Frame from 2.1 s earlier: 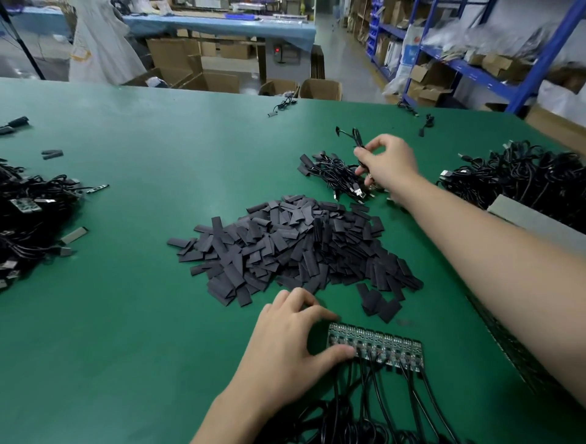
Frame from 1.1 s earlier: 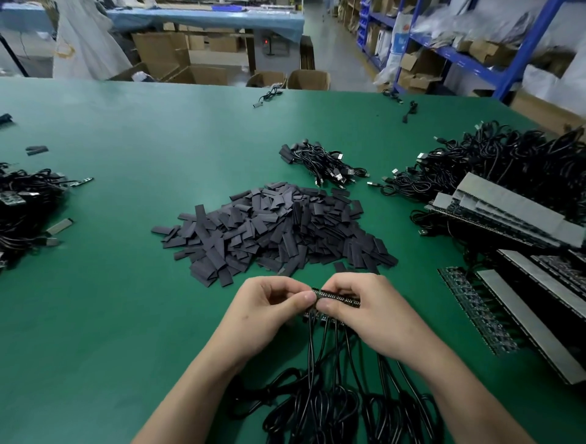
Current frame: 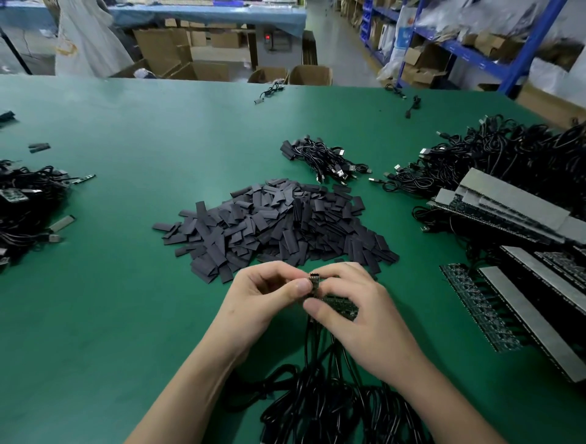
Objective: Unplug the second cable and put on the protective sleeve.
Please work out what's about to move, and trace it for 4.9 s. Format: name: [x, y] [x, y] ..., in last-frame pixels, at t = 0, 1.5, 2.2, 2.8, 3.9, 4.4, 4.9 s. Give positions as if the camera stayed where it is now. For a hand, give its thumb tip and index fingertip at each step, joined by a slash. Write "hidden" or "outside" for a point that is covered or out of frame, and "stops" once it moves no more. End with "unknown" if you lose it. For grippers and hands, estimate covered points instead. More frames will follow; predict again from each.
black USB cable with small board: [271, 383] [345, 300] [344, 284] [334, 295] [331, 300] [333, 301] [337, 298]
left hand: [310, 285]/[314, 286] [324, 311]/[314, 276] [319, 304]/[309, 286] [312, 288]/[310, 276] [321, 303]/[313, 289] [323, 312]/[319, 293] [319, 301]/[315, 286]
right hand: [307, 300]/[306, 304] [316, 296]/[312, 306] [343, 271]/[332, 297] [339, 287]/[349, 317] [333, 294]/[347, 320] [332, 295]/[337, 321] [342, 292]/[340, 310]

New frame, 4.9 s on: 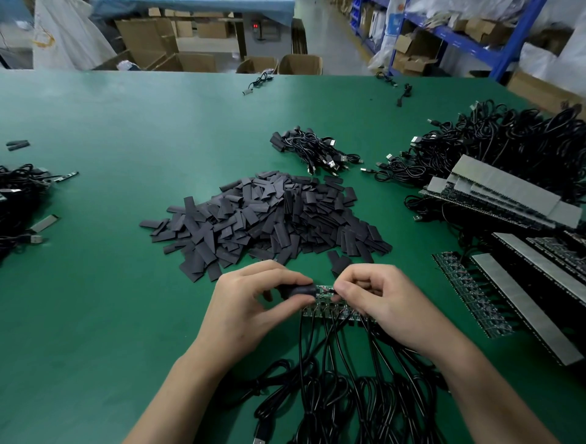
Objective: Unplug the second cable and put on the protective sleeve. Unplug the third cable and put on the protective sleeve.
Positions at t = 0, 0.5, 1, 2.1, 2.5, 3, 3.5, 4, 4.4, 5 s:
circuit board strip with black cables: [331, 311] [331, 311] [331, 311] [331, 311] [331, 311] [331, 311] [334, 303] [335, 292] [338, 296] [327, 299]
black USB cable with small board: [330, 291] [326, 294] [323, 295] [329, 280] [328, 281] [326, 278] [368, 204] [310, 145] stops
flat black protective sleeve: [299, 291] [301, 295] [301, 295] [310, 267] [313, 267] [288, 253] [323, 168] [276, 139] hidden hidden
left hand: [311, 295]/[307, 280] [316, 298]/[312, 284] [313, 299]/[312, 283] [293, 268]/[293, 250] [297, 271]/[302, 245] [271, 254]/[275, 242] [320, 301]/[310, 280] [314, 296]/[313, 285] [313, 295]/[315, 287] [309, 292]/[312, 294]
right hand: [334, 285]/[332, 303] [325, 288]/[320, 300] [318, 290]/[317, 300] [330, 277]/[321, 291] [324, 278]/[319, 292] [329, 298]/[329, 300] [366, 190]/[352, 196] [322, 112]/[318, 99] [320, 229]/[312, 233] [312, 295]/[315, 297]

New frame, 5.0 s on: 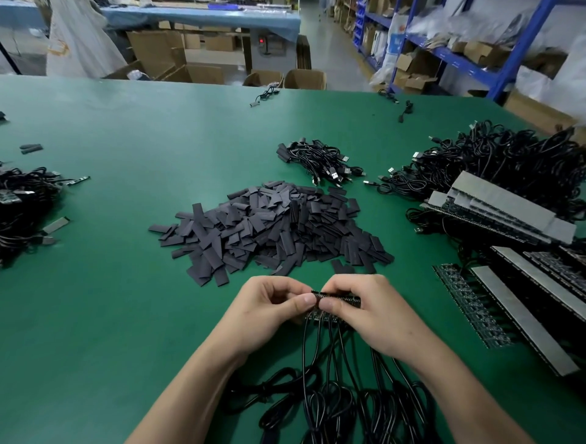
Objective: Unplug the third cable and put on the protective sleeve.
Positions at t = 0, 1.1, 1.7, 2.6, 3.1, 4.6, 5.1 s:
black USB cable with small board: [273, 385] [267, 390] [268, 391] [272, 386] [334, 278] [342, 283] [344, 291]
flat black protective sleeve: hidden hidden hidden hidden hidden [307, 290] [315, 302]
left hand: [315, 298]/[317, 300] [315, 302]/[315, 307] [316, 302]/[315, 309] [307, 285]/[305, 286] [292, 258]/[302, 264] [304, 286]/[307, 285] [323, 316]/[318, 289]
right hand: [317, 301]/[320, 304] [316, 304]/[317, 310] [317, 305]/[320, 312] [315, 300]/[309, 296] [321, 284]/[315, 294] [332, 283]/[339, 301] [323, 300]/[324, 309]

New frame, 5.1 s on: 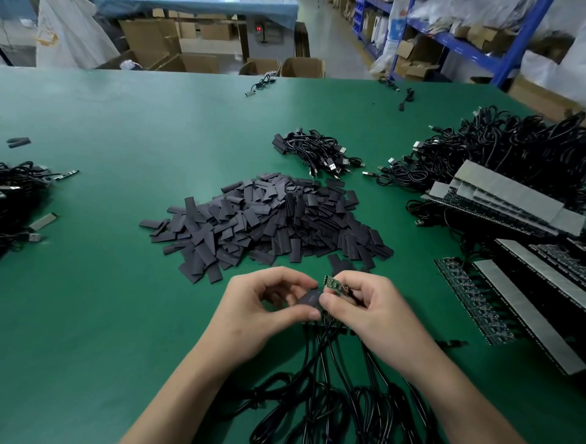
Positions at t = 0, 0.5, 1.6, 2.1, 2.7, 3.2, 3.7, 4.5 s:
black USB cable with small board: [341, 288] [329, 287] [323, 301] [324, 299] [325, 295] [326, 299] [323, 304] [329, 294]
flat black protective sleeve: [310, 299] [297, 284] [300, 300] [301, 297] [298, 294] [300, 298] [305, 304] [312, 278]
left hand: [319, 315]/[314, 286] [305, 293]/[305, 275] [313, 305]/[314, 291] [313, 304]/[313, 286] [310, 299]/[307, 284] [311, 304]/[311, 290] [316, 307]/[314, 294] [305, 286]/[296, 260]
right hand: [319, 297]/[320, 306] [336, 276]/[336, 309] [327, 293]/[326, 321] [327, 290]/[326, 322] [327, 294]/[323, 306] [329, 302]/[335, 320] [323, 306]/[323, 321] [329, 292]/[318, 306]

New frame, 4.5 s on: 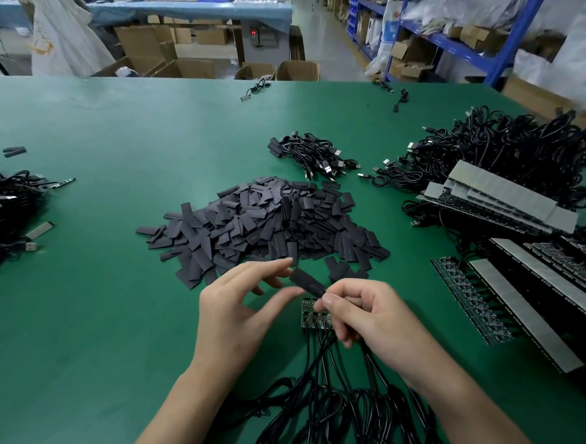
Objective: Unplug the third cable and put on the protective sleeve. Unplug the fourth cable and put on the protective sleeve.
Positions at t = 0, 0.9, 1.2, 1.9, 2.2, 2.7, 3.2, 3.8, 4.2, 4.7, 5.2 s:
circuit board strip with black cables: [317, 317] [317, 317] [317, 317] [317, 317] [317, 317] [310, 303] [326, 296] [336, 309] [334, 315] [331, 317] [340, 315]
black USB cable with small board: [326, 297] [326, 298] [327, 295] [329, 297] [366, 254] [327, 117] [309, 151] [309, 151] [309, 151] hidden hidden
black USB cable with small board: [273, 392] [273, 392] [273, 392] [273, 392] [273, 392] [273, 392] [273, 392] [274, 400] [274, 401] [267, 406] [267, 402]
flat black protective sleeve: [308, 282] [311, 281] [311, 280] [274, 259] [288, 254] [286, 105] [271, 142] hidden hidden hidden hidden
left hand: [301, 290]/[292, 264] [294, 278]/[296, 259] [292, 279]/[297, 259] [258, 259]/[262, 251] [299, 288]/[285, 253] [320, 312]/[308, 294] [315, 306]/[308, 303] [312, 303]/[314, 299] [311, 301]/[314, 306] [310, 302]/[313, 309] [305, 297]/[311, 295]
right hand: [325, 295]/[314, 309] [320, 295]/[312, 311] [322, 294]/[316, 309] [330, 320]/[333, 307] [360, 265]/[352, 260] [314, 120]/[319, 117] [314, 140]/[313, 134] [316, 304]/[320, 306] [316, 308]/[315, 308] [314, 309]/[315, 309] [317, 305]/[319, 307]

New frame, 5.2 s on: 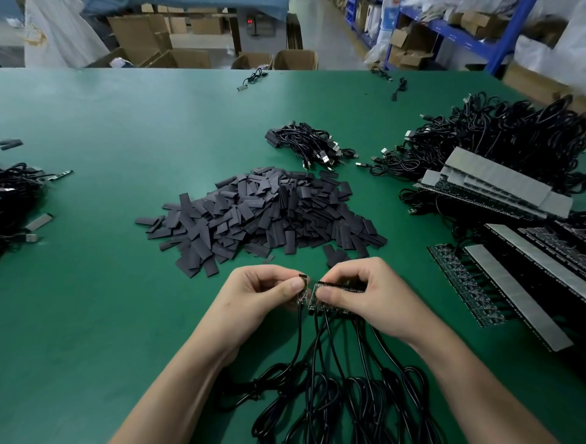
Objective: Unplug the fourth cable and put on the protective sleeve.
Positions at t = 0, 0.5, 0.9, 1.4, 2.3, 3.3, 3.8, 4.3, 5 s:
black USB cable with small board: [266, 380] [298, 343] [449, 265] [338, 257] [346, 261] [326, 273] stops
flat black protective sleeve: hidden hidden hidden [288, 243] [309, 273] [303, 276] [306, 280] stops
left hand: [302, 282]/[309, 280] [295, 253]/[306, 250] [303, 237]/[279, 225] [292, 250]/[287, 231] [316, 281]/[315, 264] stops
right hand: [315, 291]/[317, 293] [315, 280]/[308, 295] [424, 201]/[411, 233] [336, 250]/[340, 271] [331, 261]/[324, 278] [332, 272]/[340, 301] [328, 276]/[333, 304] [331, 274]/[331, 298] [334, 277]/[330, 295]

